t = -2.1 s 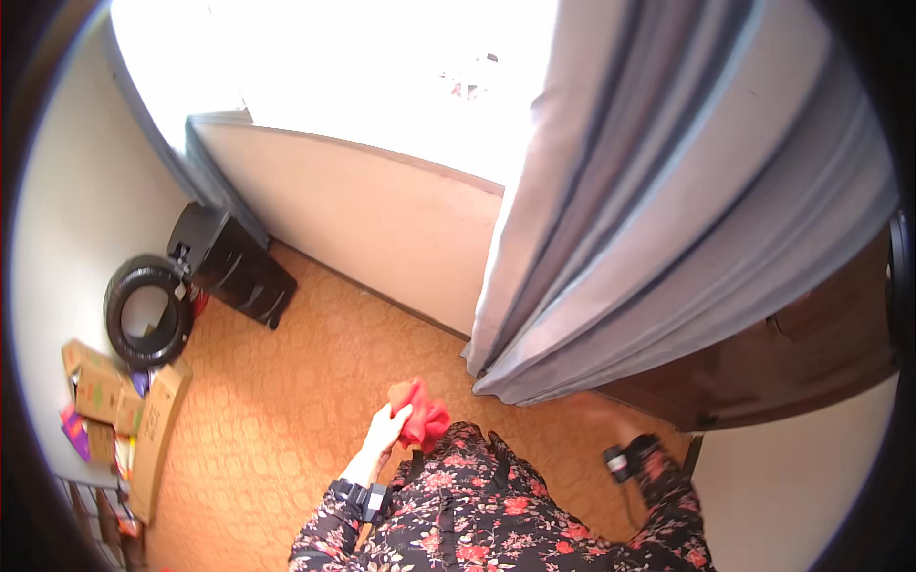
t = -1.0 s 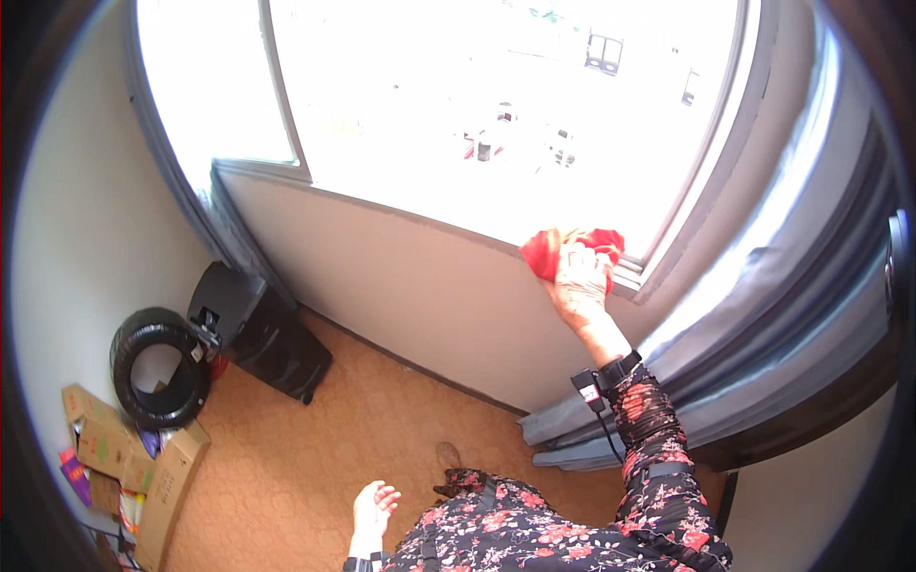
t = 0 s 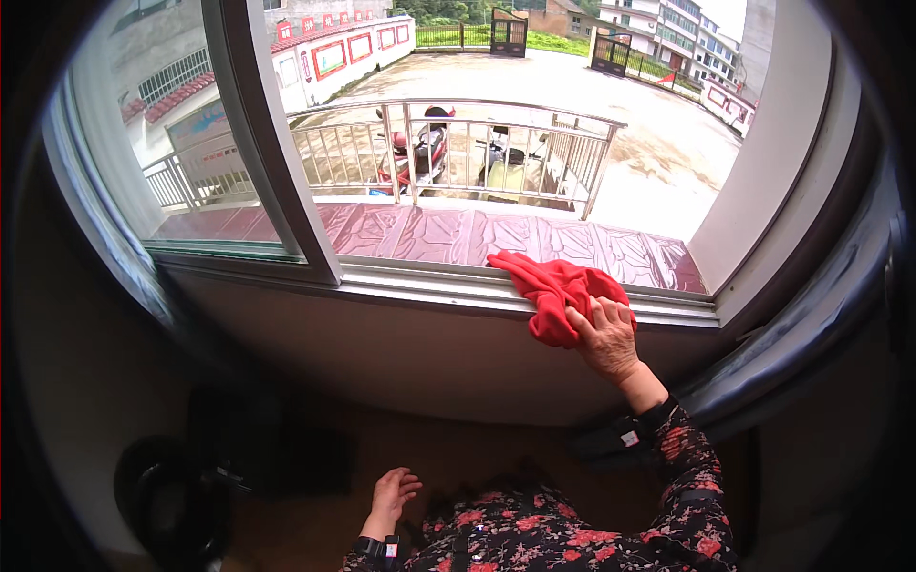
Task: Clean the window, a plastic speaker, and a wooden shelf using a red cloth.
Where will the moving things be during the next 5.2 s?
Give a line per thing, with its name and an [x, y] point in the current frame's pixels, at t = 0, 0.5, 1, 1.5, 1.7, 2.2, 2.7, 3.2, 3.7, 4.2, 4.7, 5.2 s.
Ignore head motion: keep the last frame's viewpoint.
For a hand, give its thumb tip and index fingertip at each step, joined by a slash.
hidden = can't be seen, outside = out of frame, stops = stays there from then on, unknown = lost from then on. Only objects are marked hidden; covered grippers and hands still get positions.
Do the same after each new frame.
red cloth: [561, 295] [376, 335] [339, 287] [620, 285] [622, 280] [585, 295] [578, 298] [584, 324] [468, 333] [325, 375] [279, 157] [244, 80]
left hand: [399, 470]/[407, 470] [363, 391]/[399, 376] [395, 316]/[381, 286] [615, 317]/[625, 293] [616, 310]/[625, 282] [574, 328]/[573, 303] [446, 372]/[450, 369] [418, 415]/[425, 412] [402, 437]/[411, 437] [309, 371]/[323, 362] [302, 184]/[261, 147] [258, 109]/[236, 53]
right hand: [577, 331]/[569, 308] [402, 393]/[381, 365] [612, 305]/[617, 275] [628, 292]/[638, 268] [632, 289]/[644, 265] [590, 321]/[598, 292] [565, 325]/[563, 297] [582, 352]/[567, 342] [468, 353]/[448, 336] [383, 401]/[354, 375] [475, 292]/[468, 272] [477, 292]/[475, 277]

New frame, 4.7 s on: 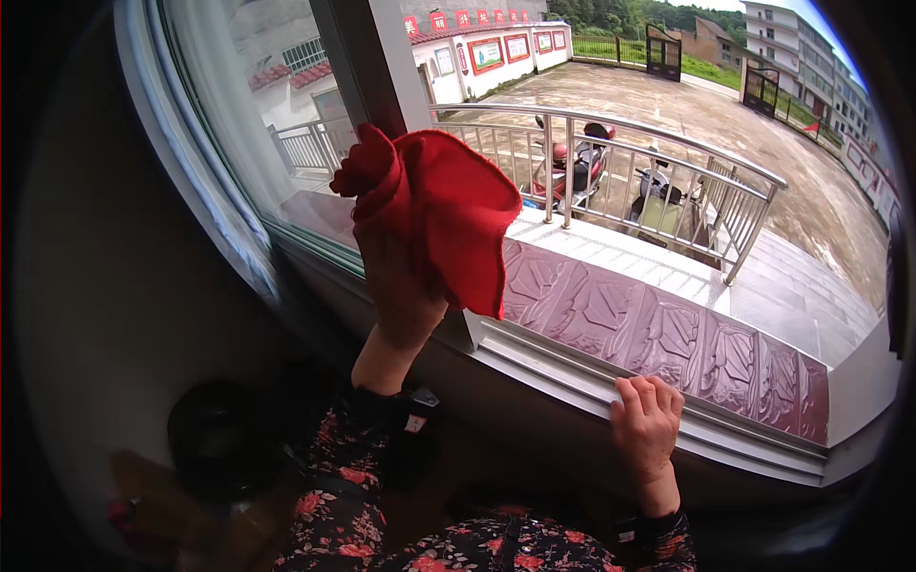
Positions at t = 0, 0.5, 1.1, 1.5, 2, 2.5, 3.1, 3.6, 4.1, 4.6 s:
red cloth: [434, 204] [387, 95] [393, 239] outside [421, 331] [288, 216] [247, 171] [377, 277] [254, 218] [260, 190]
left hand: [460, 243]/[411, 190] [408, 138]/[372, 54] [403, 221]/[362, 158] outside [427, 346]/[424, 315] [314, 220]/[302, 211] [258, 179]/[252, 175] [367, 293]/[372, 283] [260, 214]/[249, 206] [278, 204]/[269, 186]
right hand: [623, 402]/[624, 382] [624, 402]/[629, 387] [621, 398]/[625, 386] [617, 400]/[619, 390] [620, 401]/[620, 390] [625, 399]/[623, 388] [627, 402]/[626, 393] [559, 385]/[564, 372] [540, 358]/[541, 348] [518, 360]/[528, 348]

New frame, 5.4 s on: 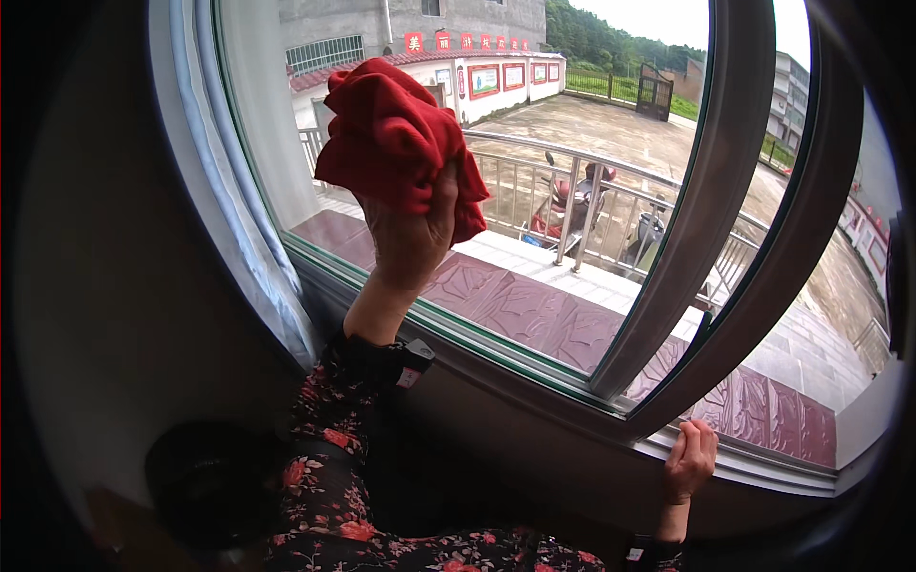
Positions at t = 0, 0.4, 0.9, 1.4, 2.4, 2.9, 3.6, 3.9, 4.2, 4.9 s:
red cloth: [401, 143] [576, 390] [424, 343] [444, 361] [406, 308] [562, 404] [570, 402] [450, 347] [471, 343] [452, 356]
left hand: [457, 183]/[437, 151] [544, 397]/[563, 385] [458, 358]/[441, 339] [434, 376]/[427, 341] [413, 313]/[379, 288] [544, 415]/[561, 398] [556, 413]/[569, 391] [450, 361]/[444, 332] [478, 367]/[451, 325] [466, 374]/[442, 338]
right hand: [688, 433]/[685, 427] [681, 439]/[682, 432] [681, 437]/[682, 430] [681, 447]/[681, 437] [678, 422]/[678, 418] [684, 415]/[687, 412] [684, 411]/[684, 408] [687, 411]/[688, 409] [690, 413]/[691, 409] [684, 421]/[683, 416]

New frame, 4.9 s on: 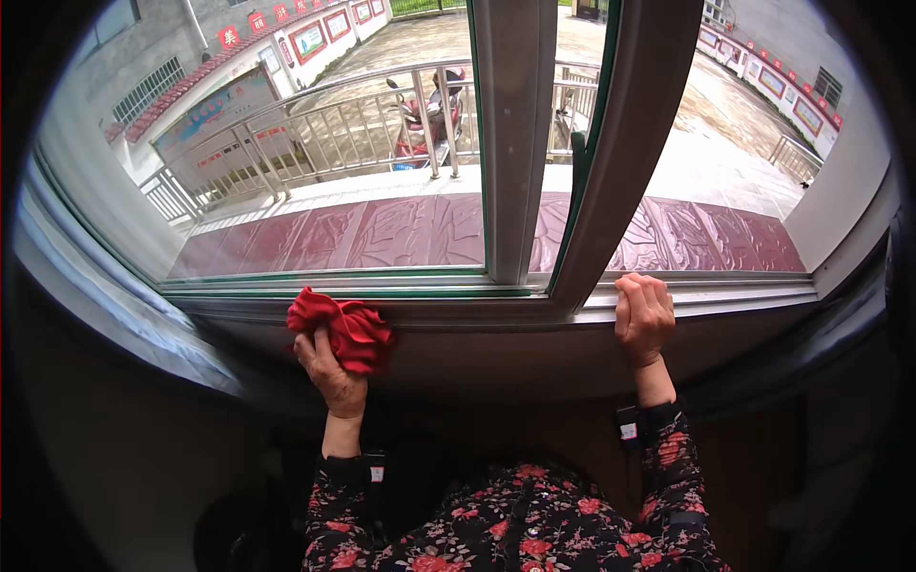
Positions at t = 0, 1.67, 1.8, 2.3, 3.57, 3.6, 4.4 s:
red cloth: [343, 329] [529, 347] [553, 362] [239, 325] [267, 356] [287, 376] [455, 535]
left hand: [367, 340]/[324, 315] [516, 373]/[514, 342] [539, 379]/[550, 353] [244, 323]/[220, 315] [273, 364]/[268, 358] [300, 385]/[294, 377] [461, 550]/[459, 540]
right hand: [627, 289]/[624, 285] [624, 298]/[621, 292] [631, 305]/[627, 299] [637, 312]/[632, 301] [640, 319]/[639, 307] [638, 324]/[636, 310] [469, 534]/[444, 522]

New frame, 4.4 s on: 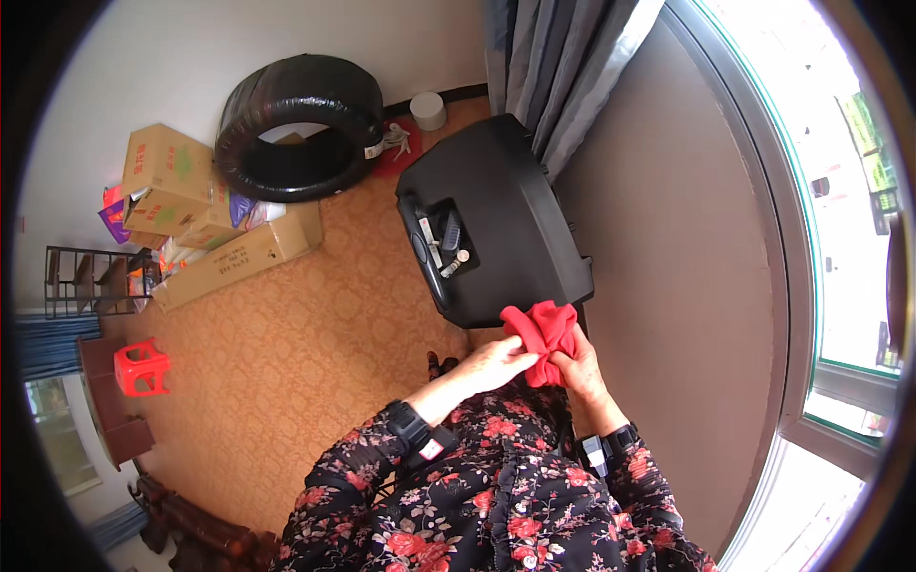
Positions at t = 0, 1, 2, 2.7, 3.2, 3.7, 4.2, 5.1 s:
red cloth: [544, 339] [522, 182] [502, 186] [521, 254] [477, 164] [509, 229] [469, 131] [540, 229]
left hand: [534, 355]/[531, 343] [444, 287]/[435, 290] [431, 282]/[424, 288] [432, 283]/[423, 286] [430, 280]/[423, 282] [443, 290]/[434, 293] [443, 286]/[435, 287] [416, 202]/[405, 217]
right hand: [551, 354]/[554, 319] [509, 197]/[517, 165] [497, 204]/[501, 170] [517, 281]/[521, 246] [473, 186]/[473, 154] [515, 250]/[508, 216] [463, 145]/[462, 117] [525, 248]/[549, 223]

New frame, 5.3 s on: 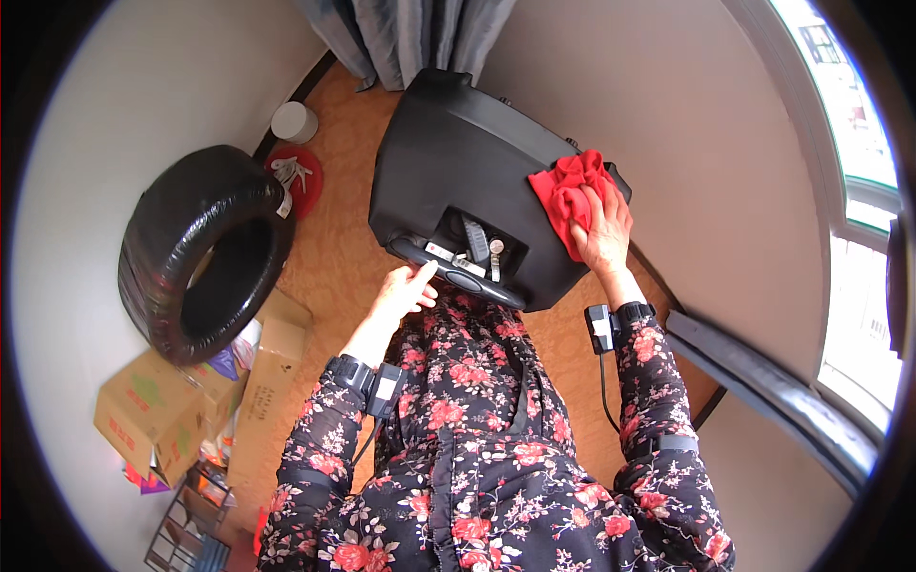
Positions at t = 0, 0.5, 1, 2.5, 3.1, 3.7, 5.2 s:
red cloth: [575, 197] [584, 191] [515, 139] [599, 164] [555, 151] [526, 106] [544, 164]
left hand: [435, 264]/[431, 282] [434, 256]/[428, 280] [447, 252]/[437, 272] [433, 267]/[428, 293] [482, 255]/[463, 281] [471, 267]/[447, 287] [464, 270]/[449, 290]
right hand: [573, 223]/[585, 186] [578, 217]/[594, 182] [501, 169]/[502, 128] [584, 172]/[611, 143] [539, 174]/[556, 134] [508, 118]/[519, 79] [556, 193]/[552, 155]

